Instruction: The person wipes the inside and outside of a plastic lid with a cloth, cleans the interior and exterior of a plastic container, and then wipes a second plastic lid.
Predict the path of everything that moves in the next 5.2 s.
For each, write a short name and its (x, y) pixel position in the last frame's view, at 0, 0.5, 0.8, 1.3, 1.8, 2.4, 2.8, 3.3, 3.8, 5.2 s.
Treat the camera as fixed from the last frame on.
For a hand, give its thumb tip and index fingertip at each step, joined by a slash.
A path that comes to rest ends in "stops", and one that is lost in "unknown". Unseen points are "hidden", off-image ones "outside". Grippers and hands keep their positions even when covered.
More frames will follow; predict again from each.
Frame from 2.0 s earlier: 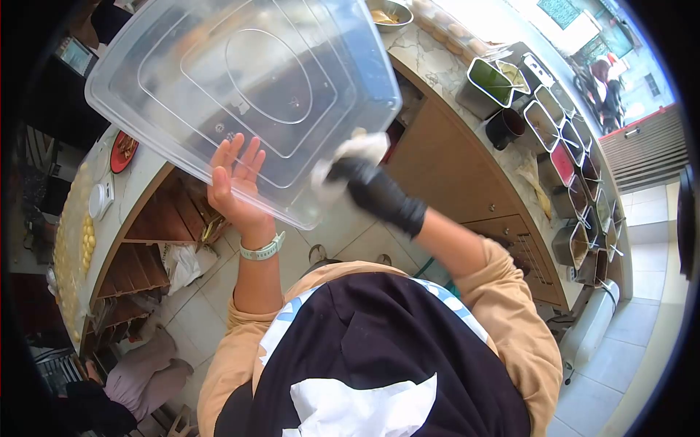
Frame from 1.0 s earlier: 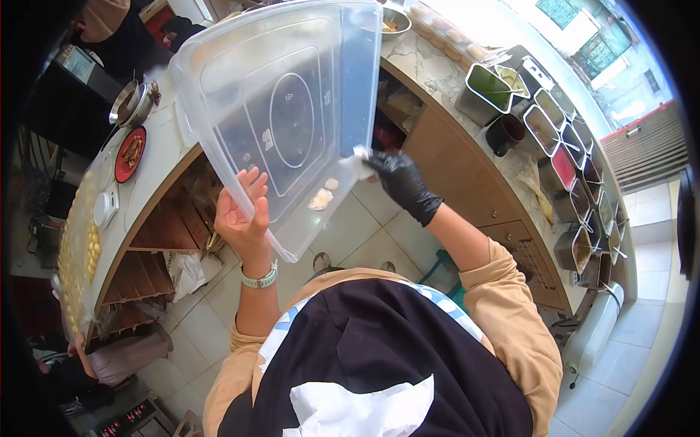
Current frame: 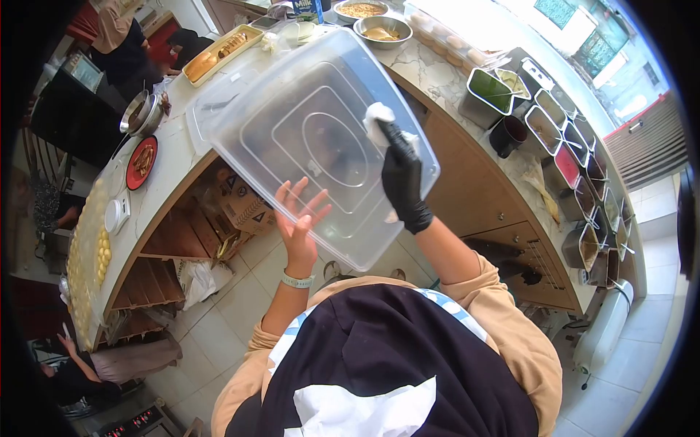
clear plastic container: (325, 147) (382, 169) (380, 159) (389, 158) (388, 171) (385, 168) (365, 168) (377, 177) (347, 172) (328, 258)
white wiping tissue: (385, 123) (423, 107) (391, 108) (342, 132) (420, 106) (427, 136) (416, 159) (415, 135) (361, 229) (372, 265)
left hand: (308, 215)/(292, 182) (354, 246)/(342, 186) (351, 245)/(341, 185) (348, 243)/(342, 195) (356, 248)/(349, 195) (356, 252)/(345, 197) (346, 255)/(329, 202) (354, 259)/(340, 208) (325, 250)/(312, 209) (314, 269)/(322, 263)
right hand: (375, 162)/(362, 140) (391, 104)/(401, 78) (345, 118)/(352, 84) (310, 175)/(296, 149) (405, 122)/(404, 100) (385, 156)/(393, 126) (392, 179)/(406, 153) (401, 155)/(405, 129) (348, 266)/(345, 229) (377, 246)/(382, 259)

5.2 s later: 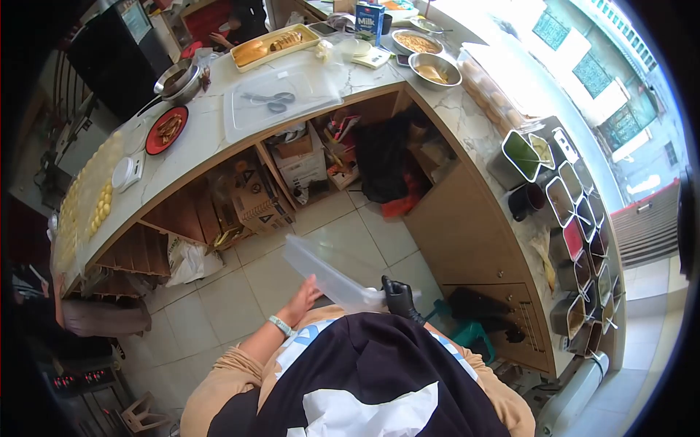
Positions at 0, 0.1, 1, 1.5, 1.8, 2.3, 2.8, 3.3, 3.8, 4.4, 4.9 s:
clear plastic container: (334, 279) (341, 287) (375, 269) (373, 246) (387, 227) (376, 230) (371, 235) (382, 238) (377, 233) (377, 241) (388, 251)
white wiping tissue: (374, 295) (384, 292) (413, 244) (435, 204) (371, 221) (378, 218) (422, 188) (453, 184) (416, 198) (438, 200) (462, 210)
left hand: (318, 286)/(324, 282) (316, 314)/(323, 305) (355, 248)/(357, 235) (371, 226)/(361, 233) (333, 211)/(339, 233) (314, 219)/(325, 232) (309, 225)/(311, 247) (305, 240)/(290, 256) (318, 242)/(308, 265) (325, 249)/(305, 267) (323, 276)/(307, 281)
right hand: (384, 279)/(384, 292) (393, 272)/(394, 288) (403, 224)/(406, 240) (446, 211)/(439, 207) (375, 249)/(366, 231) (376, 247)/(364, 229) (411, 217)/(404, 205) (450, 201)/(447, 188) (418, 213)/(409, 202) (428, 209)/(426, 202) (469, 208)/(462, 203)

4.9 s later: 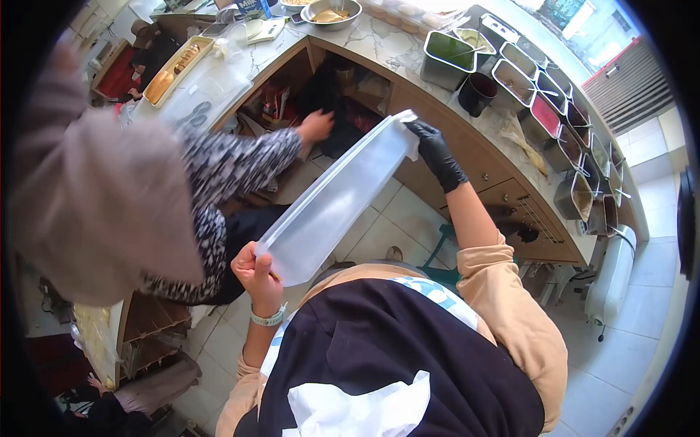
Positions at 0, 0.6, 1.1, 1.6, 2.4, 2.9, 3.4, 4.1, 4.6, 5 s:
clear plastic container: (334, 202) (368, 192) (431, 210) (539, 281) (558, 288) (526, 254) (463, 249) (458, 249) (532, 280) (556, 297)
white wiping tissue: (408, 129) (419, 130) (449, 182) (557, 279) (529, 328) (480, 316) (453, 308) (460, 319) (543, 352) (572, 288)
left hand: (266, 257)/(263, 267) (316, 238)/(314, 238) (375, 206)/(371, 236) (544, 243)/(536, 254) (576, 248)/(562, 243) (548, 224)/(537, 214) (468, 248)/(467, 237) (460, 246)/(457, 239) (544, 252)/(534, 240) (571, 259)/(557, 246)
right hand: (411, 123)/(403, 121) (417, 138)/(414, 119) (454, 199)/(452, 185) (553, 287)/(553, 277) (556, 337)/(556, 333) (453, 333)/(453, 328) (442, 310)/(439, 311) (455, 318)/(455, 322) (534, 347)/(537, 350) (556, 278)/(563, 277)

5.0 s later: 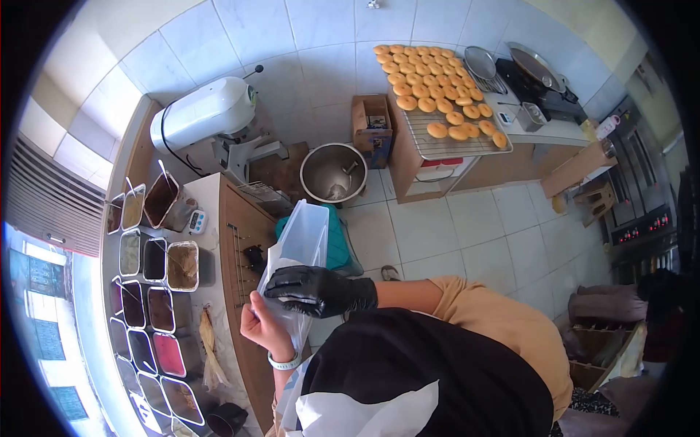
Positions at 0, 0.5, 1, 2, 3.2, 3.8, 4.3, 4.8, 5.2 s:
clear plastic container: (297, 262) (339, 225) (345, 233) (367, 218) (360, 179) (324, 176) (321, 176) (307, 171) (343, 182)
white wiping tissue: (280, 275) (320, 247) (354, 173) (413, 140) (342, 174) (394, 117) (373, 129) (360, 177) (409, 134)
left hand: (256, 294)/(265, 322) (289, 261)/(296, 291) (299, 255)/(304, 287) (281, 256)/(314, 273) (258, 229)/(289, 206) (231, 253)/(264, 234) (224, 259)/(260, 248) (218, 260)/(243, 222) (236, 248)/(272, 263)
right hand: (291, 300)/(281, 291) (332, 263)/(318, 251) (359, 220)/(345, 201) (402, 170)/(393, 158) (343, 226)/(333, 191) (364, 149)/(367, 120) (358, 179)/(353, 150) (358, 223)/(344, 200) (412, 121)/(410, 110)

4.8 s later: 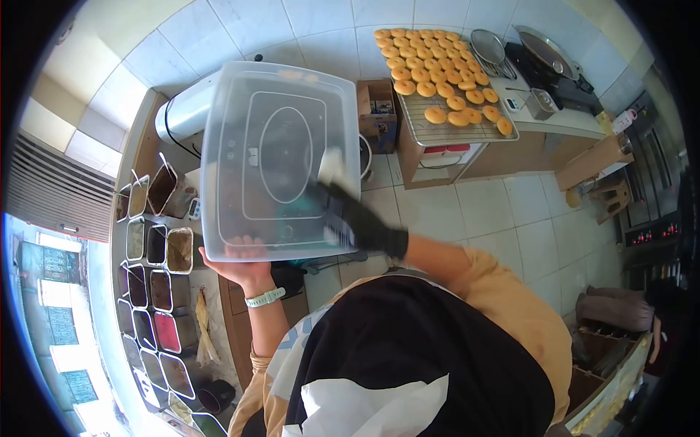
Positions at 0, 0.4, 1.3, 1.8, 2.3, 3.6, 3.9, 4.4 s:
clear plastic container: (281, 162) (317, 171) (322, 190) (295, 213) (317, 194) (353, 191) (343, 197) (346, 194)
white wiping tissue: (330, 167) (392, 120) (388, 197) (371, 192) (347, 177) (298, 143) (316, 258) (308, 228)
left hand: (198, 247)/(220, 212) (216, 235)/(246, 250) (312, 285)/(328, 303) (261, 240)/(241, 222) (306, 250)/(261, 216) (323, 251)/(293, 201) (308, 246)/(286, 207) (314, 245)/(284, 202)
right hand: (331, 213)/(316, 190) (395, 107)/(395, 95) (386, 168)/(398, 180) (368, 179)/(372, 174) (342, 183)/(345, 166) (313, 149)/(303, 135) (325, 259)/(315, 253) (317, 236)/(304, 228)

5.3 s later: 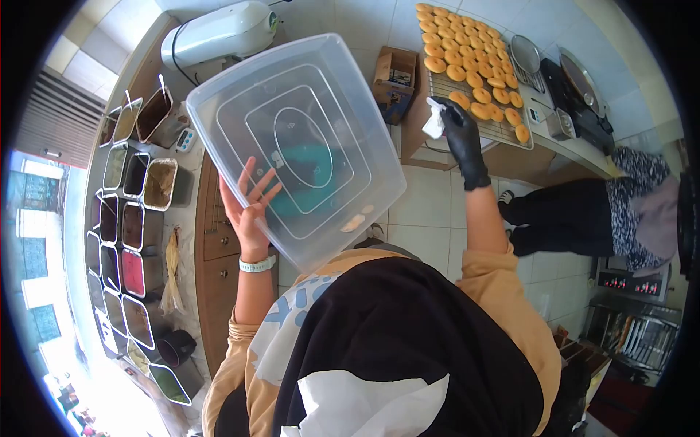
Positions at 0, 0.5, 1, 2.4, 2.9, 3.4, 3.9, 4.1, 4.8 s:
clear plastic container: (297, 147) (328, 128) (403, 97) (319, 142) (303, 159) (310, 179) (321, 177) (345, 174) (341, 176)
white wiping tissue: (434, 118) (405, 118) (464, 126) (419, 134) (359, 146) (365, 111) (343, 98) (281, 121) (277, 205)
left hand: (260, 204)/(226, 163) (257, 169)/(234, 132) (269, 191)/(268, 191) (261, 216)/(264, 199) (239, 142)/(249, 159) (259, 160)/(264, 172) (263, 127)/(272, 148) (270, 105)/(284, 128) (288, 124)/(287, 138)
right hand: (434, 116)/(427, 104) (426, 123)/(414, 110) (471, 141)/(472, 115) (402, 182)/(421, 142) (369, 163)/(351, 165) (376, 133)/(365, 117) (344, 127)/(335, 107) (303, 144)/(290, 124) (304, 227)/(276, 213)

